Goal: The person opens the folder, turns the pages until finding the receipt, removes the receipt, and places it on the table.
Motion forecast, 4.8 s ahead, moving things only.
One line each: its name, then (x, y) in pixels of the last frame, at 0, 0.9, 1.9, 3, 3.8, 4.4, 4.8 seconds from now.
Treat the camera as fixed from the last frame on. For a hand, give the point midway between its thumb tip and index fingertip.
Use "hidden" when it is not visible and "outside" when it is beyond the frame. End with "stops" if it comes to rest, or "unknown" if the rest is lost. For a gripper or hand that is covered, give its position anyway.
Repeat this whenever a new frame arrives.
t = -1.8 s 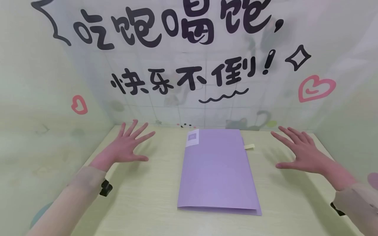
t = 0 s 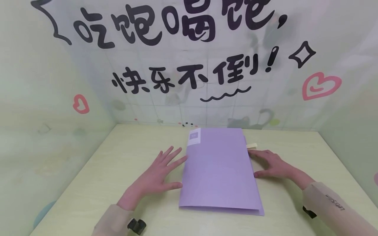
purple folder: (219, 168) (219, 168) (220, 170) (216, 163) (199, 168) (186, 166) (184, 167)
left hand: (180, 171) (203, 189) (213, 201) (196, 190) (171, 183) (148, 181) (130, 180)

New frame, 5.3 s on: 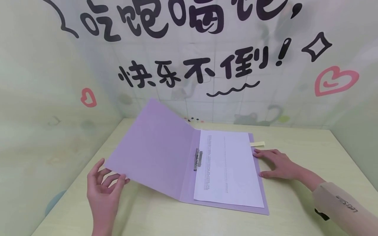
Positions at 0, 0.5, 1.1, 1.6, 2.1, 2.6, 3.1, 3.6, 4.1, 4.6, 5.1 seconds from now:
left hand: (112, 169) (108, 170) (109, 176) (114, 181) (117, 182) (120, 182) (121, 180) stops
right hand: (251, 164) (251, 164) (251, 164) (251, 164) (251, 164) (251, 164) (251, 164) (251, 164) (251, 164) (251, 164) (249, 154)

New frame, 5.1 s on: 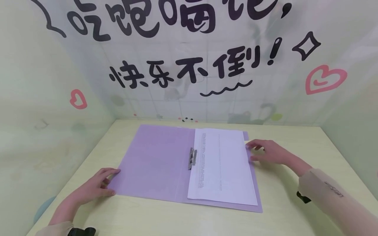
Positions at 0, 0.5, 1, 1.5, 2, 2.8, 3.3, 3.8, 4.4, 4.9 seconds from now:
white printed sheet: (221, 165) (221, 165) (221, 165) (220, 165) (220, 165) (220, 165) (221, 164) (222, 163) (222, 160) (222, 157)
right hand: (243, 152) (237, 136) (236, 135) (237, 138) (237, 138) (236, 138) (236, 134) (235, 132) (237, 126) (232, 121)

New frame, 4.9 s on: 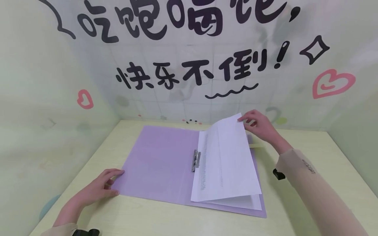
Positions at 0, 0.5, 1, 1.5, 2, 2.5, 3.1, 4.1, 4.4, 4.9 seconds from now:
white printed sheet: (226, 160) (226, 162) (220, 160) (205, 156) (190, 153) (180, 157) (173, 161) (173, 164) stops
right hand: (237, 123) (233, 124) (224, 118) (203, 111) (187, 110) (176, 116) (164, 130) (164, 142) (163, 143) (166, 147)

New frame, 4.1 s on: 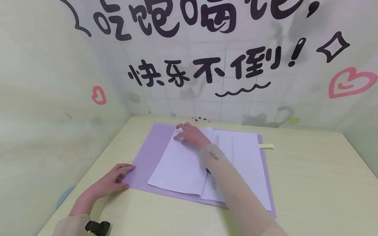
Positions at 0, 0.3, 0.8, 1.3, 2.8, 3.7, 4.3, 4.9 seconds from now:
left hand: (128, 176) (128, 177) (128, 177) (129, 177) (162, 182) (163, 188) stops

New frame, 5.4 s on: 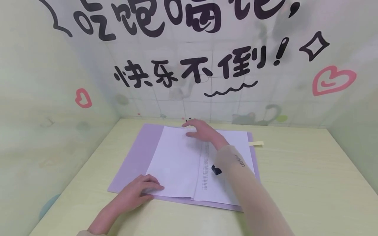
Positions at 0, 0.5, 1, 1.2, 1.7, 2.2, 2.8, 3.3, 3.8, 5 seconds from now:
white printed sheet: (216, 179) (216, 179) (216, 179) (216, 179) (216, 179) (216, 179) (227, 166) (228, 167) (228, 166) (233, 164)
right hand: (179, 131) (205, 125) (225, 125) (231, 126) (242, 137) (244, 147) (242, 150) (243, 150) (242, 151) (242, 146)

